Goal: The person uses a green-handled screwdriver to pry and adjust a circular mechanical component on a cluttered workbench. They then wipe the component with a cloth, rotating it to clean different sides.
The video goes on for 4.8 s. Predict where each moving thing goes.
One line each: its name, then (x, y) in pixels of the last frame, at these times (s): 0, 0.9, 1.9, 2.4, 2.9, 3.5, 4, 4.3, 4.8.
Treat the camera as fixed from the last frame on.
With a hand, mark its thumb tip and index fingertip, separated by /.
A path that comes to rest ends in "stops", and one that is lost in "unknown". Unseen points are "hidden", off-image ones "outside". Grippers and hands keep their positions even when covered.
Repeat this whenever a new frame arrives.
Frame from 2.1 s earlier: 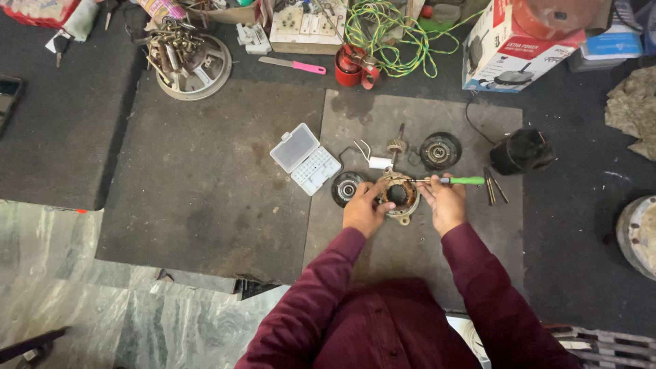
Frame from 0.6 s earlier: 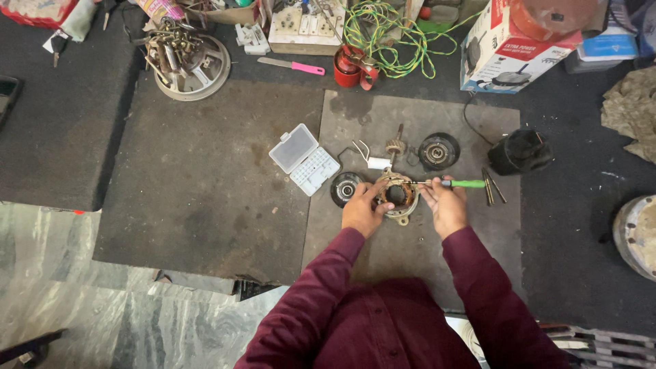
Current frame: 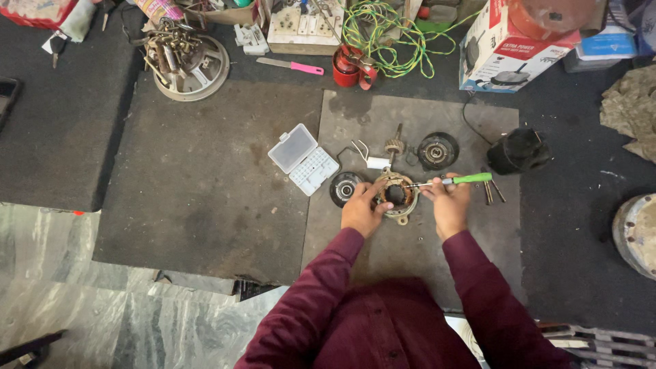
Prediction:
green-handled screwdriver: (451, 180) (448, 180) (449, 174) (438, 177) (439, 178) (446, 179) (453, 179) stops
right hand: (436, 182)/(446, 175) (433, 181)/(445, 173) (419, 181)/(423, 178) (413, 184)/(419, 181) (415, 185)/(420, 181) (418, 183)/(422, 181) (422, 181)/(426, 179) (420, 179)/(424, 175) (420, 183)/(425, 180)

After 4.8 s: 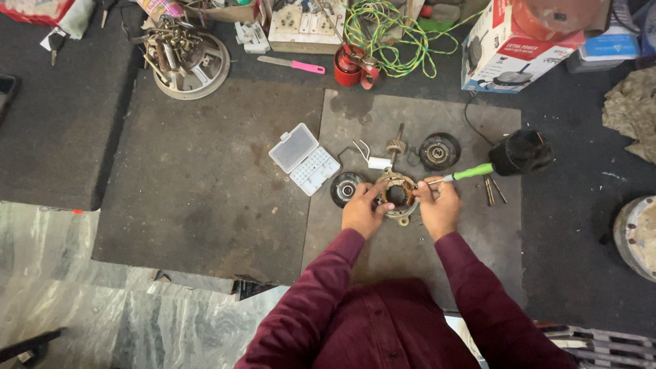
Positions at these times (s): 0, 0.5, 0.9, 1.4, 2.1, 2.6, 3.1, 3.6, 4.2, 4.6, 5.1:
green-handled screwdriver: (452, 177) (435, 191) (436, 201) (459, 200) (449, 200) (451, 195) (450, 193) (462, 197) (460, 197) (460, 196) (457, 186)
right hand: (421, 183)/(426, 181) (413, 189)/(417, 187) (415, 194)/(420, 190) (429, 198)/(433, 194) (422, 200)/(425, 199) (424, 196)/(427, 194) (424, 195)/(426, 191) (432, 200)/(435, 195) (429, 201)/(431, 197) (429, 199)/(431, 195) (428, 194)/(429, 189)

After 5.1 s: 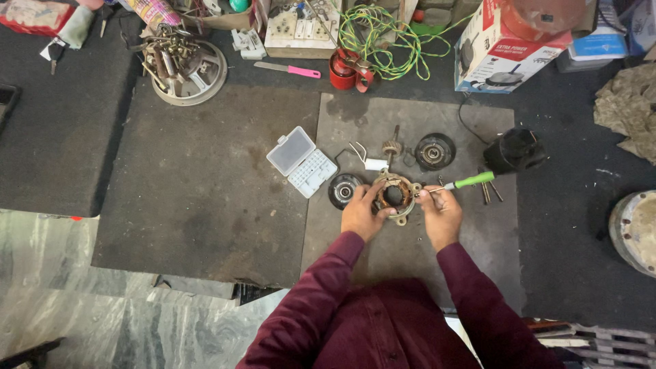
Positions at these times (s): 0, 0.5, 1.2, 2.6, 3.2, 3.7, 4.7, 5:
green-handled screwdriver: (452, 186) (450, 181) (451, 182) (452, 178) (441, 179) (453, 192) (436, 182) (431, 182)
left hand: (394, 213)/(382, 183) (395, 214)/(381, 183) (394, 213)/(381, 184) (394, 213)/(382, 183) (394, 213)/(381, 183) (395, 212)/(383, 183) (391, 208)/(392, 178) (393, 204)/(392, 175)
right hand: (424, 193)/(424, 189) (421, 188)/(423, 183) (422, 190)/(424, 185) (423, 186)/(422, 183) (418, 188)/(419, 186) (434, 189)/(430, 187) (414, 187)/(417, 183) (411, 187)/(413, 181)

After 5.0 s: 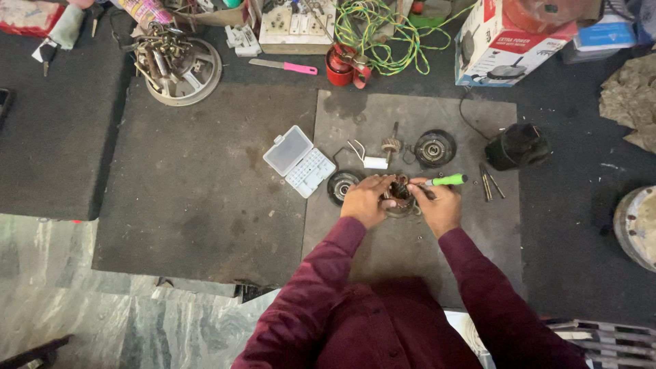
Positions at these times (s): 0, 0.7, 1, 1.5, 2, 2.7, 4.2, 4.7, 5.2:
green-handled screwdriver: (432, 182) (425, 191) (420, 201) (458, 175) (446, 190) (460, 181) (435, 168) (429, 161) (412, 163)
circular motor stator with copper windings: (397, 195) (395, 193) (394, 194) (397, 197) (394, 200) (401, 210) (393, 192) stops
left hand: (393, 204)/(392, 174) (391, 202)/(390, 175) (391, 202)/(390, 175) (394, 205)/(392, 176) (386, 218)/(391, 198) (399, 218)/(392, 203) (384, 203)/(385, 175) (385, 203)/(379, 188) (384, 202)/(378, 188)
right hand: (411, 187)/(414, 181) (409, 188)/(411, 182) (409, 195)/(406, 185) (435, 178)/(431, 174) (419, 200)/(416, 194) (431, 190)/(430, 184) (408, 181)/(409, 173) (405, 178)/(407, 172) (397, 178)/(400, 174)

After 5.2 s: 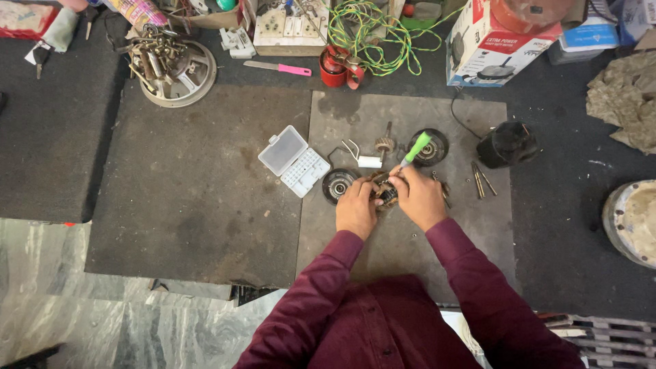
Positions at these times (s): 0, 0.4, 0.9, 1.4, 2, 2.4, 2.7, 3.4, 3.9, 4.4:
green-handled screwdriver: (406, 162) (431, 162) (414, 155) (419, 154) (429, 161) (432, 173) (419, 178) (416, 167) (443, 172) (434, 174)
circular motor stator with copper windings: (385, 191) (386, 190) (386, 191) (386, 190) (387, 190) (387, 191) (384, 193) (383, 193) (387, 198) (394, 206)
left hand: (380, 202)/(374, 187) (380, 201)/(375, 188) (380, 200)/(380, 183) (380, 201)/(380, 184) (382, 202)/(375, 188) (380, 205)/(374, 188) (382, 205)/(376, 191) (381, 207)/(373, 202) (384, 216)/(378, 184) (389, 228)/(388, 212)
right hand: (392, 177)/(395, 172) (403, 175)/(406, 172) (397, 172)/(399, 167) (400, 173)/(402, 169) (406, 177)/(408, 173) (404, 183)/(407, 179) (396, 186)/(394, 181) (393, 182)/(395, 177) (415, 181)/(414, 179) (408, 187)/(410, 186)

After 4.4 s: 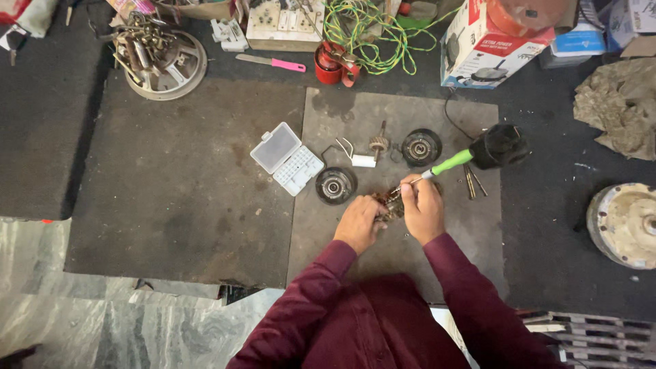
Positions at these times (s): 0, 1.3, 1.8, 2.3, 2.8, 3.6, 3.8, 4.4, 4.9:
green-handled screwdriver: (430, 173) (437, 189) (436, 185) (413, 179) (413, 188) (418, 196) (417, 196) (419, 199) (424, 191)
left hand: (384, 227)/(384, 211) (384, 228)/(390, 207) (384, 226)/(387, 205) (384, 227)/(377, 214) (384, 230)/(378, 222) (383, 229)/(378, 220) (383, 229)/(378, 220) (384, 229)/(379, 220) (379, 237)/(387, 227)
right hand: (405, 186)/(406, 185) (411, 198)/(413, 194) (411, 195)/(413, 191) (397, 197)/(398, 193) (398, 205)/(400, 200) (398, 208)/(399, 204) (398, 209)/(399, 205) (398, 210)/(399, 206) (405, 207)/(406, 203)

